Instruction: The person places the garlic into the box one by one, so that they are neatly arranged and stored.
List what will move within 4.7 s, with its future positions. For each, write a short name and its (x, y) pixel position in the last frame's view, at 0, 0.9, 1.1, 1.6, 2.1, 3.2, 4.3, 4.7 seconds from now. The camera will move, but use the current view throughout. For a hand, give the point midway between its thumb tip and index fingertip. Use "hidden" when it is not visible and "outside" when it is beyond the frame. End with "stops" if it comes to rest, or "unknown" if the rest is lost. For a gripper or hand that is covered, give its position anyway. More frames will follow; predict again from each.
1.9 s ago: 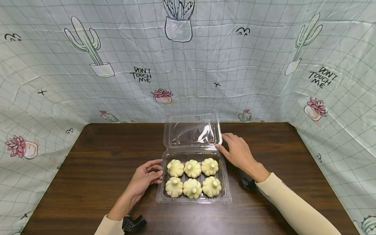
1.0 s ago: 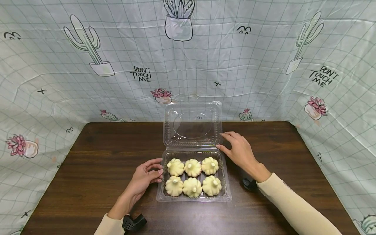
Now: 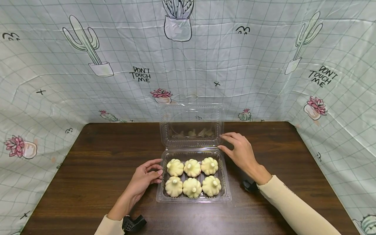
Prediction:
right hand: (220, 142) (223, 145) (226, 148) (225, 151) (226, 153) (226, 155) (229, 171) (229, 181)

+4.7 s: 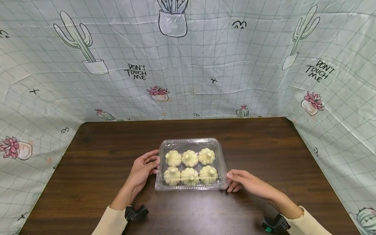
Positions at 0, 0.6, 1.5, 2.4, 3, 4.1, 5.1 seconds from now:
clear plastic clamshell box of garlic: (190, 164) (190, 162) (190, 162) (191, 162) (191, 162) (193, 156) (195, 150)
left hand: (161, 155) (162, 153) (161, 159) (163, 183) (164, 186) (169, 179) (172, 172)
right hand: (227, 178) (222, 184) (221, 185) (221, 184) (221, 185) (222, 179) (223, 171)

